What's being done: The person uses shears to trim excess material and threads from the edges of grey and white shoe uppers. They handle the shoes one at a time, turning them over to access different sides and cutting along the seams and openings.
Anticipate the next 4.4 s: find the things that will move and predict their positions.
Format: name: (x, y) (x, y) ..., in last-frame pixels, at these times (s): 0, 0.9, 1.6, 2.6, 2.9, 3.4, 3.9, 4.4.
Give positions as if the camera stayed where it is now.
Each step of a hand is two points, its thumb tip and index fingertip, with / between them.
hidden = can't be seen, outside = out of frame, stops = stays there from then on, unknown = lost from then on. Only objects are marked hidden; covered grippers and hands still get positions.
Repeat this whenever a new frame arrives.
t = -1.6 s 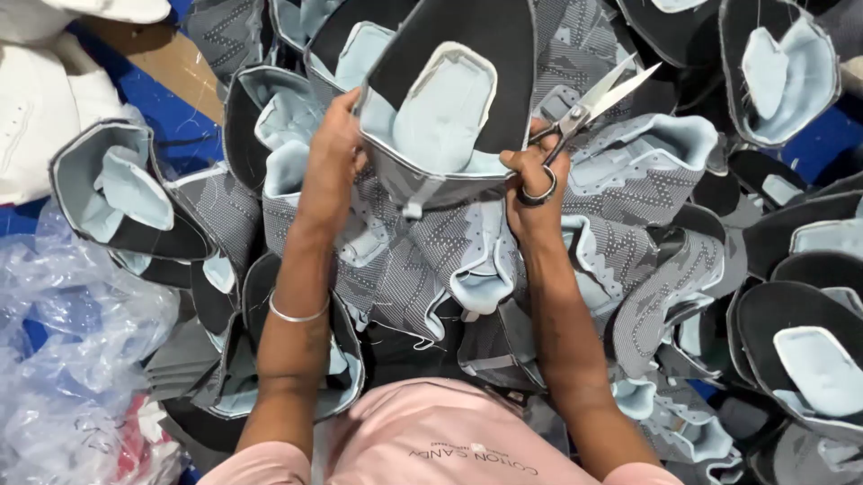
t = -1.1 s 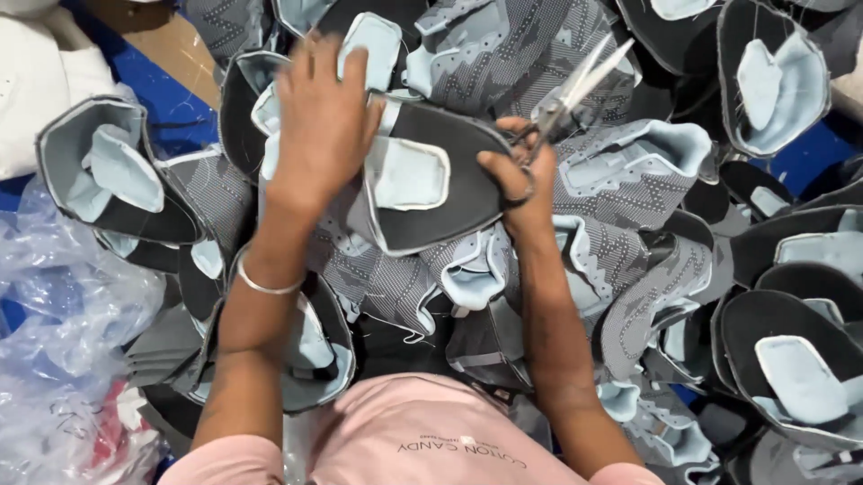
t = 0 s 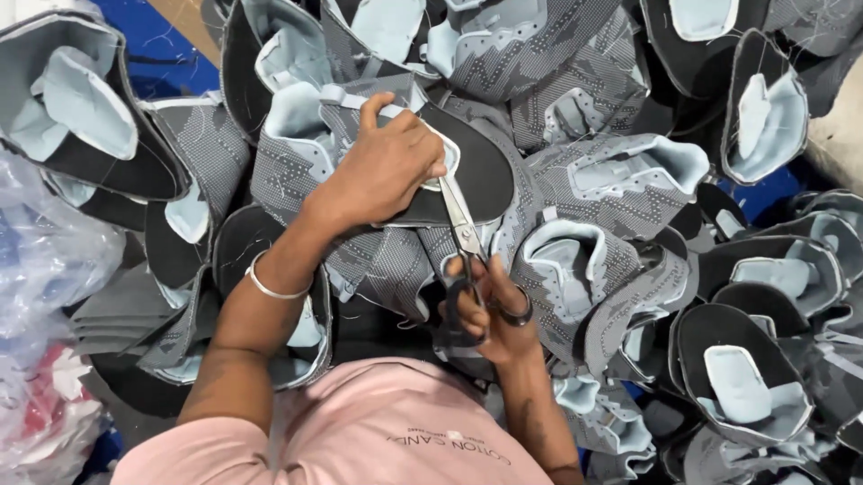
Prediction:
metal shears with black handles: (467, 242) (470, 221) (606, 133) (482, 282) (494, 280) (492, 264) (497, 278) (507, 262)
grey knit shoe upper with pale blue lining: (445, 162) (442, 159) (466, 170) (444, 217) (436, 211) (446, 211) stops
left hand: (443, 167)/(432, 162) (406, 126)/(410, 111) (393, 112)/(435, 76) (450, 205)/(446, 195) (440, 182)/(431, 175) (457, 197)/(452, 189) (448, 203)/(458, 181) (450, 193)/(440, 186)
right hand: (498, 257)/(451, 271) (500, 236)/(462, 255) (554, 161)/(552, 164) (505, 317)/(472, 326) (540, 297)/(494, 321) (534, 273)/(493, 302) (529, 299)/(494, 320) (541, 268)/(510, 304)

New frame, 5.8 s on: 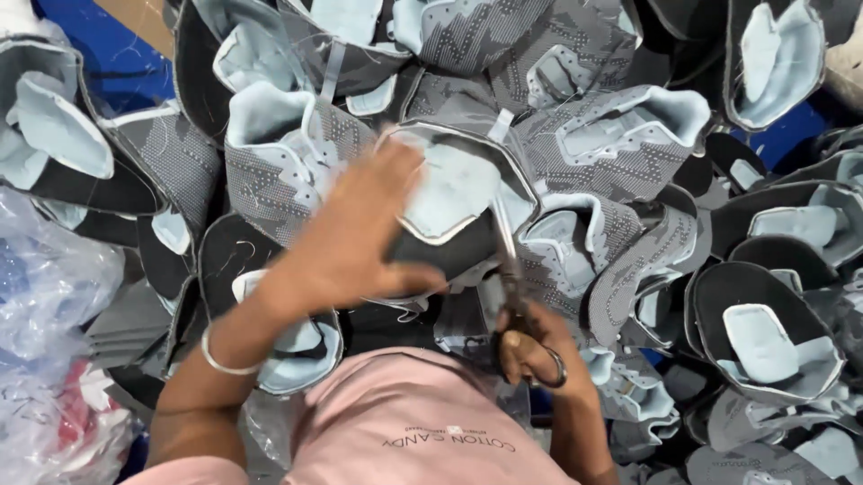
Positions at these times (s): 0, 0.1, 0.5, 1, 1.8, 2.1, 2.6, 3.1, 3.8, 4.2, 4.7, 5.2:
metal shears with black handles: (512, 280) (572, 267) (569, 133) (570, 90) (548, 82) (504, 130) (496, 123) (639, 17) (550, 113) (514, 110) (648, 82) (627, 75)
grey knit shoe upper with pale blue lining: (452, 195) (448, 191) (452, 134) (417, 75) (286, 20) (389, 165) (370, 180) (532, 143) outside outside (509, 32) (514, 81)
left hand: (439, 282)/(419, 160) (445, 307)/(443, 212) (381, 142)/(377, 104) (428, 48)/(443, 32) (353, 40)/(381, 9) (333, 44)/(366, 9) (343, 72)/outside (436, 89)/(444, 99) (393, 92)/(402, 45) (401, 81)/(406, 34) (429, 60)/(427, 12) (437, 54)/(437, 38)
right hand: (508, 335)/(501, 325) (526, 307)/(534, 295) (542, 135)/(567, 113) (513, 102)/(542, 94) (504, 110)/(539, 109) (481, 154)/(516, 103) (478, 150)/(502, 145) (553, 110)/(551, 95) (511, 141)/(554, 102) (488, 143)/(515, 114) (597, 121)/(598, 68) (571, 134)/(566, 70)

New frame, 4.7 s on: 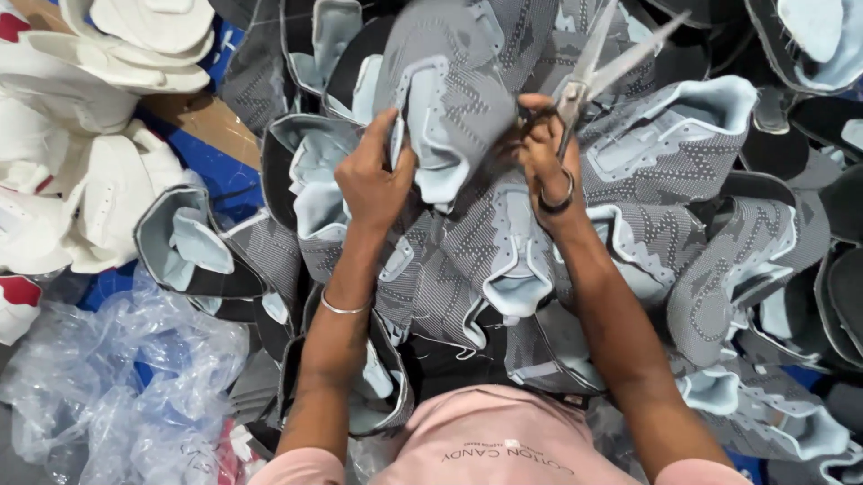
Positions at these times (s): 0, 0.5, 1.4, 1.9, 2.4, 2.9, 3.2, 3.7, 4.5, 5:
metal shears with black handles: (572, 97) (564, 95) (561, 99) (552, 97) (537, 98) (531, 109) (549, 108) (494, 120) (580, 92) (556, 101)
grey knit shoe upper with pale blue lining: (445, 101) (480, 130) (461, 129) (415, 132) (434, 137) (434, 141) (430, 137) (404, 97) (451, 124) (463, 133)
left hand: (403, 140)/(390, 108) (416, 131)/(422, 117) (390, 139)/(401, 108) (374, 158)/(338, 84) (370, 151)/(360, 98) (371, 147)/(362, 106) (380, 141)/(372, 117) (392, 156)/(387, 146) (438, 196)/(475, 173) (430, 162)/(425, 122)
right hand: (532, 145)/(527, 101) (527, 161)/(512, 109) (537, 125)/(539, 124) (513, 165)/(513, 125) (498, 146)/(499, 126) (500, 149)/(493, 135) (509, 136)/(506, 125) (463, 164)/(487, 131) (573, 103)/(536, 105) (513, 144)/(513, 137)

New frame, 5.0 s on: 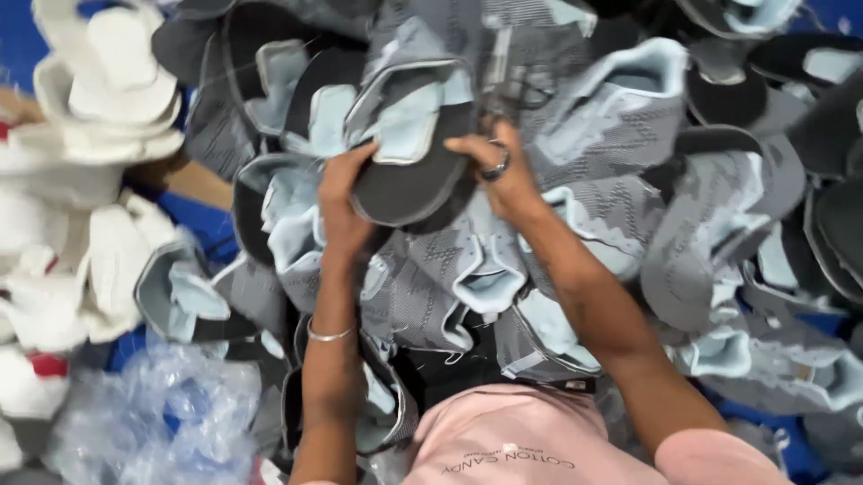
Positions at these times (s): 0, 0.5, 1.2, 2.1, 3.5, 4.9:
metal shears with black handles: (496, 97) (496, 105) (484, 121) hidden (478, 110) (390, 266)
grey knit shoe upper with pale blue lining: (411, 145) (402, 5) hidden hidden hidden hidden
grey knit shoe upper with pale blue lining: (431, 30) (431, 30) (431, 30) (513, 265) (469, 311) (133, 189)
grey knit shoe upper with black inside: hidden hidden hidden (521, 133) (409, 144) (381, 181)
left hand: (385, 180)/(370, 143) (409, 103)/(390, 111) (370, 18)/outside (344, 116)/(339, 115) (489, 415)/(485, 389) (261, 301)/(227, 308)
right hand: (463, 147)/(464, 139) (467, 121)/(462, 128) (461, 123)/(452, 129) (471, 137)/(470, 120) (467, 130)/(455, 125) (449, 288)/(360, 274)

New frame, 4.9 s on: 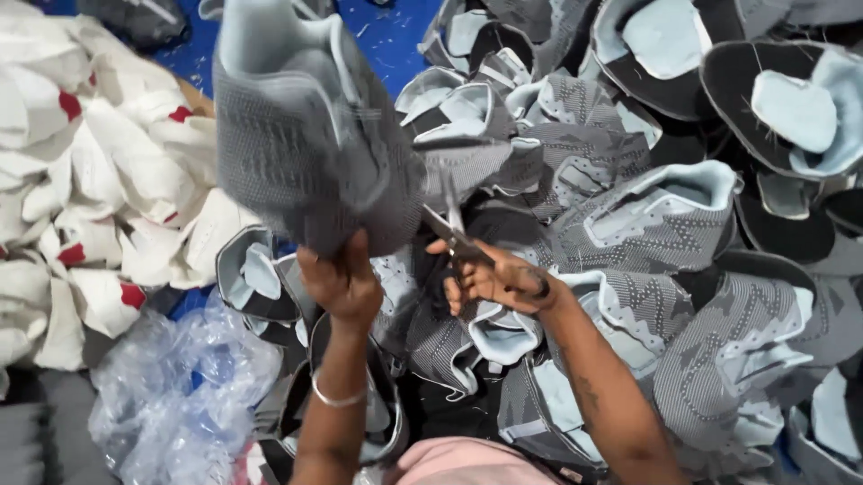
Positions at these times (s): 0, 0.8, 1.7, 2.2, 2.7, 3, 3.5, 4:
metal shears with black handles: (461, 245) (477, 279) (471, 230) (475, 237) (526, 197) (647, 185) (610, 184) (619, 185)
grey knit shoe upper with pale blue lining: (313, 128) (474, 153) (376, 201) (364, 213) (192, 276) (238, 290) (510, 218) (531, 227)
left hand: (358, 235)/(335, 229) (385, 265)/(394, 250) (398, 262)/(396, 244) (382, 257)/(364, 238) (162, 323)/(181, 275) (271, 308)/(300, 273) (480, 246)/(483, 233) (556, 233)/(537, 166)
right hand: (505, 269)/(432, 251) (534, 262)/(446, 264) (508, 274)/(457, 224) (467, 281)/(469, 235) (520, 241)/(510, 190) (640, 216)/(603, 166) (614, 213)/(566, 183) (577, 224)/(580, 185)

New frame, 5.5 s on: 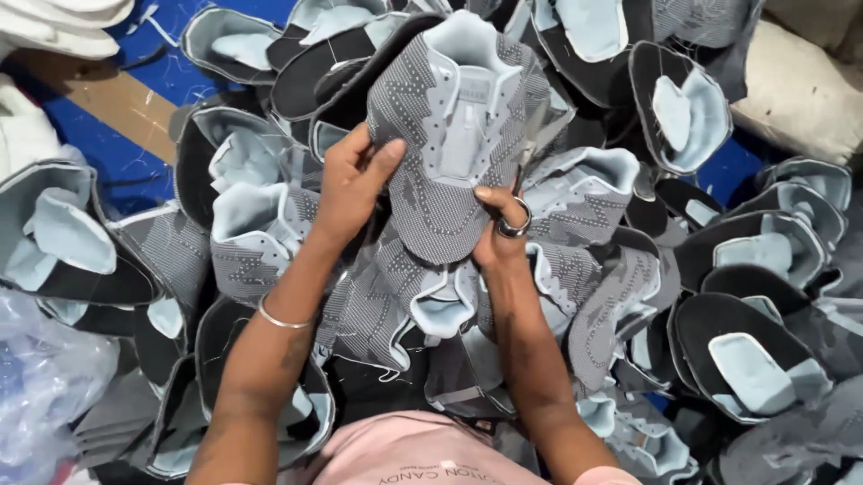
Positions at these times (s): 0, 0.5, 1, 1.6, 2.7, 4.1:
metal shears with black handles: (526, 151) (536, 142) (550, 146) (545, 152) (434, 174) (415, 195)
grey knit shoe upper with pale blue lining: (452, 135) (456, 143) (467, 158) (456, 189) (360, 104) (366, 92)
left hand: (400, 147)/(409, 130) (440, 165)/(403, 104) (443, 171)/(414, 118) (446, 192)/(447, 152) (343, 132)/(362, 123) (316, 135)/(329, 110)
right hand: (483, 193)/(473, 146) (478, 203)/(479, 162) (508, 183)/(486, 158) (507, 199)/(505, 182) (429, 207)/(444, 155) (426, 258)/(412, 216)

